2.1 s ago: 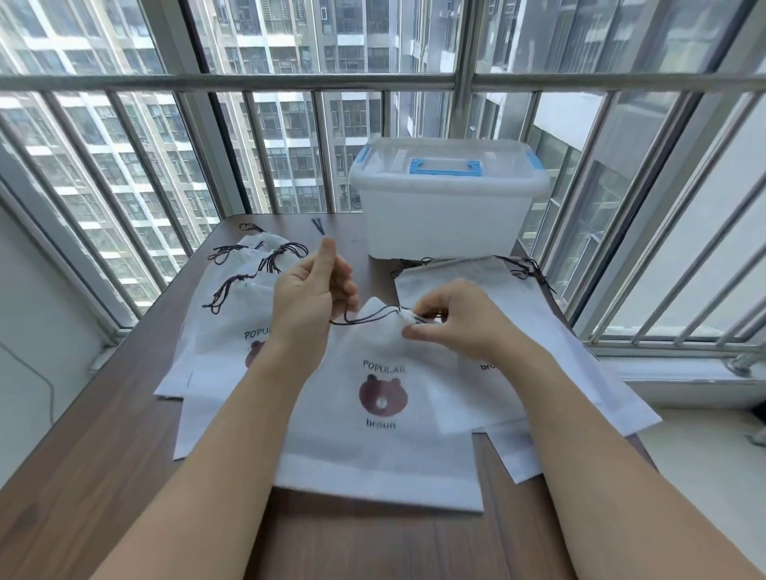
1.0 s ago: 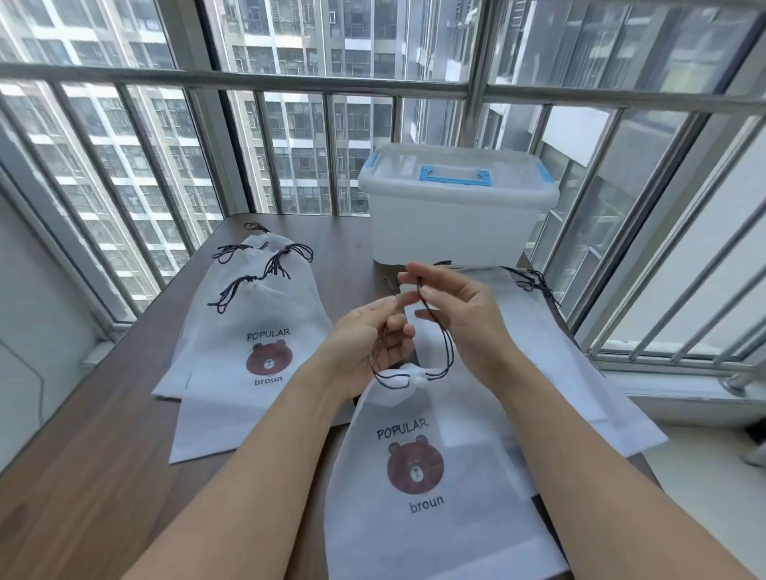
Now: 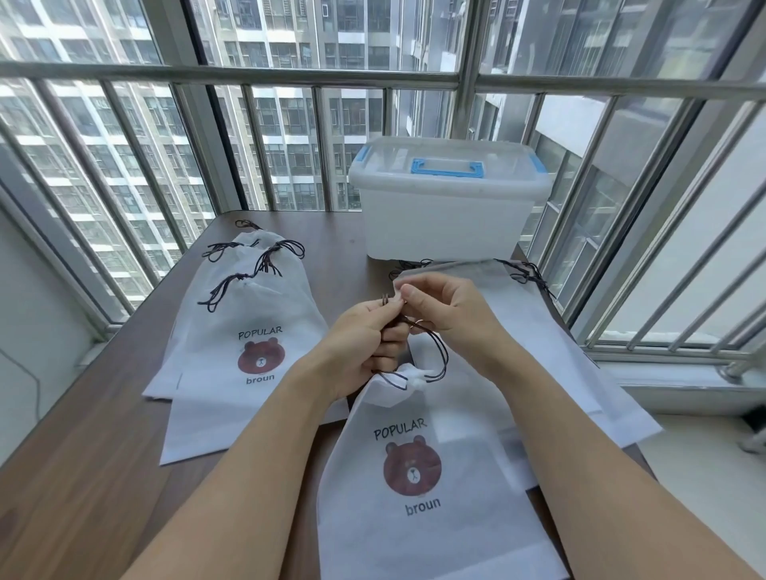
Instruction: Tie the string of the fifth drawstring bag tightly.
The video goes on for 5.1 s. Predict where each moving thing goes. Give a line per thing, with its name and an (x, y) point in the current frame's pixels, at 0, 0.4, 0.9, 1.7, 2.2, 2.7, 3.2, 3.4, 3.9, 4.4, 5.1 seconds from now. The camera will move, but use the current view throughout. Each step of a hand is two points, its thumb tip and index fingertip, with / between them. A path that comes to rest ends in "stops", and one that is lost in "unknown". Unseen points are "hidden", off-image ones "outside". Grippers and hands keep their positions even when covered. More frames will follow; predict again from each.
white drawstring bag with bear print: (419, 476) (417, 477) (432, 438) (434, 462) (419, 391) (383, 387) (393, 379) (393, 386) (382, 393) (402, 416) (402, 421)
left hand: (403, 296)/(408, 316) (398, 294)/(423, 309) (367, 283)/(400, 284) (355, 270)/(395, 271) (293, 268)/(299, 296) (311, 268)/(331, 300) (353, 287)/(278, 248) (361, 285)/(295, 249) (327, 259)/(308, 320) (409, 318)/(412, 321) (386, 279)/(406, 311)
right hand: (404, 290)/(394, 288) (417, 283)/(424, 301) (416, 284)/(416, 299) (392, 312)/(382, 306) (484, 283)/(484, 267) (414, 336)/(434, 348) (412, 315)/(420, 311) (417, 328)/(414, 321) (448, 315)/(460, 330) (428, 324)/(439, 341) (426, 301)/(428, 317)

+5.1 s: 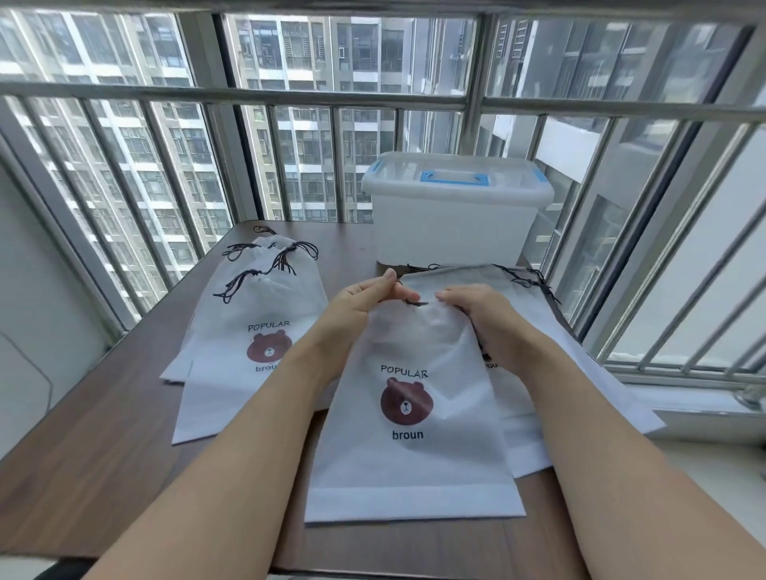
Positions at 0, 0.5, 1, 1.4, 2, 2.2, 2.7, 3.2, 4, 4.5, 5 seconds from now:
white drawstring bag with bear print: (408, 409) (421, 417) (422, 419) (430, 431) (429, 439) (430, 438) (428, 437) (435, 434) (447, 440) (446, 437) (444, 423)
left hand: (395, 271)/(414, 300) (404, 276)/(417, 293) (404, 282)/(422, 297) (410, 297)/(427, 309) (414, 300)/(420, 328) (411, 305)/(415, 333) (416, 304)/(432, 313) (414, 304)/(430, 310) (415, 317)/(430, 316) (410, 304)/(427, 318) (401, 299)/(420, 309)
right hand: (433, 295)/(435, 311) (438, 278)/(458, 301) (422, 312)/(425, 328) (415, 315)/(455, 326) (419, 302)/(415, 299) (413, 308)/(410, 304) (432, 287)/(428, 298) (436, 282)/(427, 294) (426, 293)/(412, 291) (418, 297)/(414, 294) (419, 312)/(422, 318)

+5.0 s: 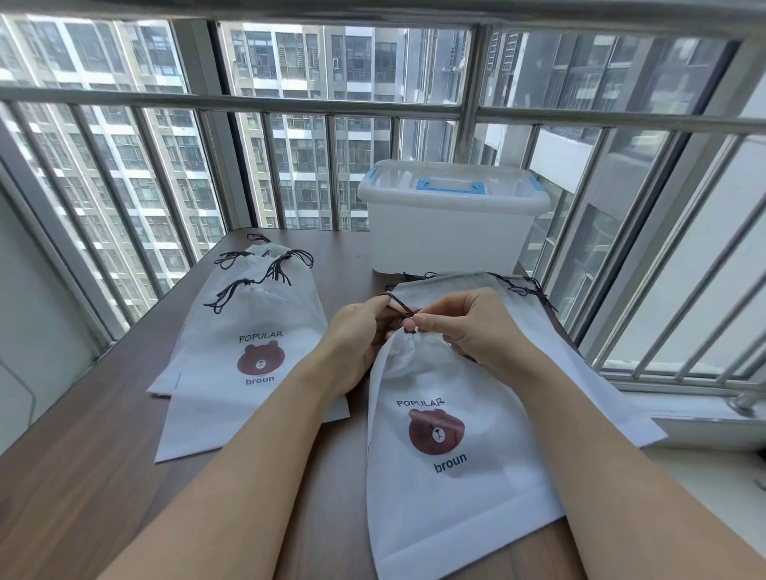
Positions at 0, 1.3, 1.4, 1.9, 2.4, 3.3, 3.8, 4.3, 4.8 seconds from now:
white drawstring bag with bear print: (444, 437) (451, 431) (449, 431) (447, 429) (435, 434) (402, 441) (401, 441) (405, 439) (410, 436)
left hand: (398, 308)/(418, 318) (406, 316)/(416, 314) (406, 314)/(414, 304) (412, 313)/(418, 307) (414, 321)/(420, 303) (412, 314)/(420, 312) (414, 317)/(417, 306) (409, 316)/(416, 313) (404, 310)/(408, 307)
right hand: (417, 321)/(420, 327) (418, 326)/(417, 330) (423, 326)/(417, 327) (409, 325)/(418, 328) (415, 326)/(419, 316) (425, 333)/(422, 324) (429, 311)/(428, 305) (426, 312)/(426, 317) (413, 327)/(410, 321)

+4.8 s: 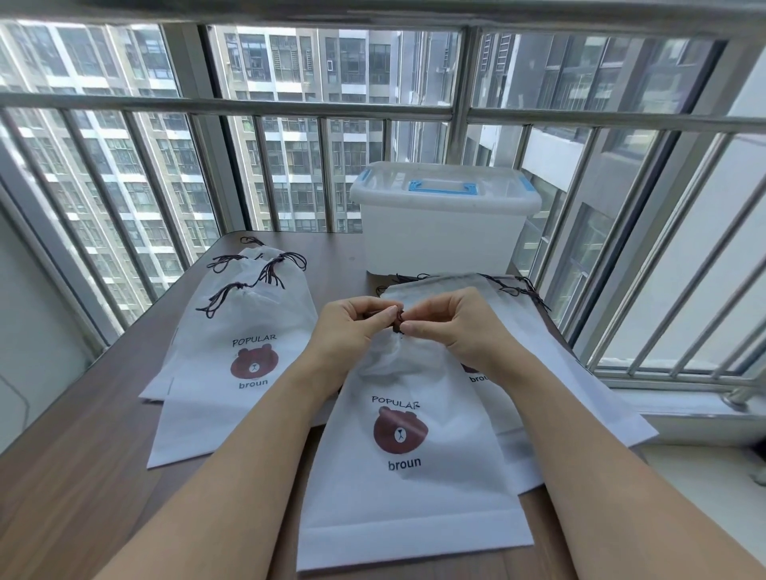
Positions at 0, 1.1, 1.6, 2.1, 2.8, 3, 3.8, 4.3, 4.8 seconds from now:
white drawstring bag with bear print: (405, 437) (419, 445) (419, 436) (405, 441) (401, 452) (408, 448) (403, 431) (393, 431) (387, 430)
left hand: (397, 311)/(401, 308) (407, 325)/(411, 313) (404, 321)/(407, 314) (410, 323)/(413, 310) (421, 331)/(425, 328) (412, 325)/(411, 319) (402, 316)/(405, 317) (413, 326)/(415, 322) (403, 324)/(407, 319)
right hand: (406, 328)/(403, 322) (411, 327)/(404, 328) (414, 316)/(409, 311) (427, 316)/(406, 299) (406, 338)/(408, 330) (404, 336)/(405, 327) (402, 311)/(402, 320) (402, 308)/(405, 322) (396, 309)/(401, 315)

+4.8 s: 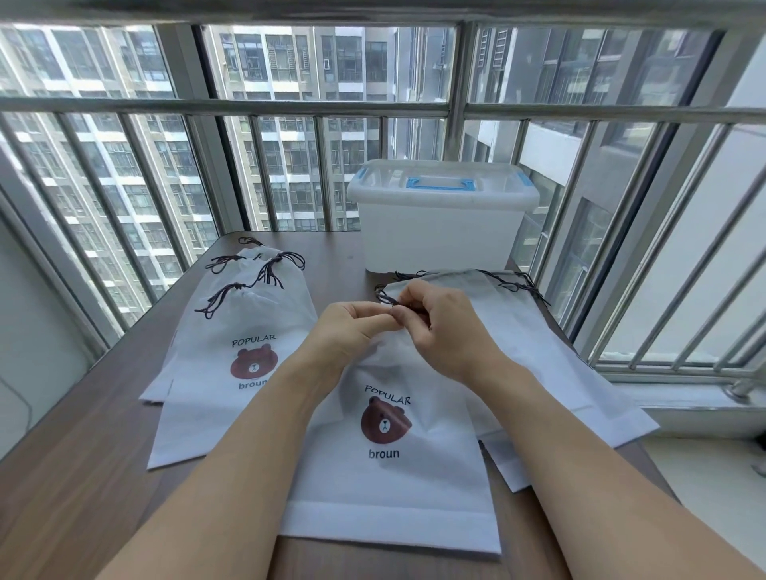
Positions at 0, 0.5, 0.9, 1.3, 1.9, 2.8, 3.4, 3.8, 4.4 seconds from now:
white drawstring bag with bear print: (388, 428) (393, 426) (390, 426) (396, 421) (393, 424) (399, 420) (440, 397) (400, 427) (399, 428)
left hand: (402, 322)/(406, 317) (400, 318)/(405, 315) (400, 327)/(389, 304) (397, 321)/(382, 303) (408, 308)/(401, 300) (396, 305)/(399, 318) (390, 307)/(382, 329) (407, 309)/(408, 293) (397, 310)/(401, 307)
right hand: (395, 306)/(400, 312) (405, 303)/(409, 317) (401, 305)/(403, 320) (402, 305)/(405, 317) (408, 296)/(403, 312) (412, 296)/(405, 311) (417, 299)/(414, 316) (404, 301)/(404, 317) (400, 309)/(403, 319)

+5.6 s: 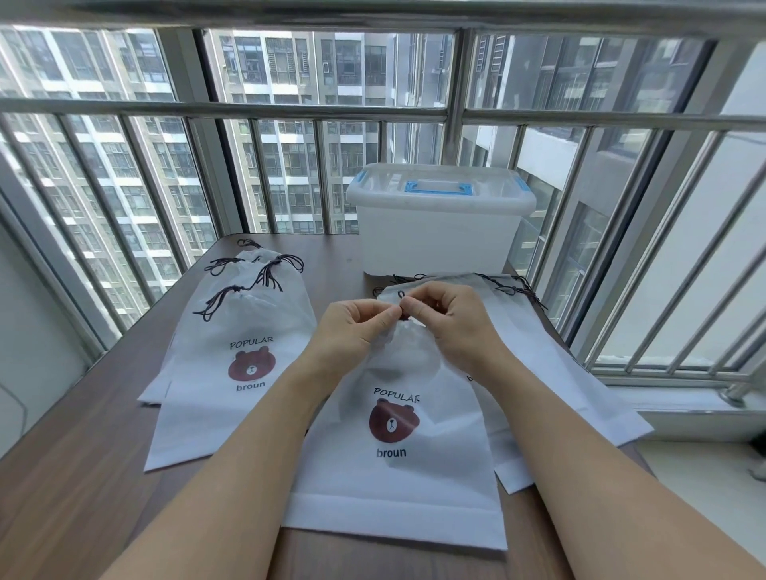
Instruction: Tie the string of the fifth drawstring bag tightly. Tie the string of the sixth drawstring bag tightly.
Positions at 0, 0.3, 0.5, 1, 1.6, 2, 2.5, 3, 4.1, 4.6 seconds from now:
white drawstring bag with bear print: (395, 428) (399, 428) (399, 428) (400, 431) (402, 430) (401, 425) (391, 407) (318, 364) (245, 369) (245, 369)
white drawstring bag with bear print: (483, 358) (483, 358) (483, 358) (483, 358) (483, 358) (483, 358) (483, 358) (473, 354) (416, 346) (377, 394)
left hand: (399, 307)/(407, 316) (403, 321)/(409, 316) (400, 319)/(388, 300) (396, 325)/(389, 306) (407, 317)/(411, 311) (384, 307)/(391, 307) (367, 295)/(371, 298) (334, 258)/(319, 271) (394, 297)/(392, 291) (326, 275)/(337, 289)
right hand: (404, 301)/(400, 308) (404, 302)/(402, 309) (402, 303)/(399, 310) (401, 309)/(403, 319) (404, 307)/(402, 323) (409, 293)/(401, 312) (404, 317)/(422, 330) (419, 312)/(441, 290) (417, 305)/(440, 255) (423, 294)/(413, 278)

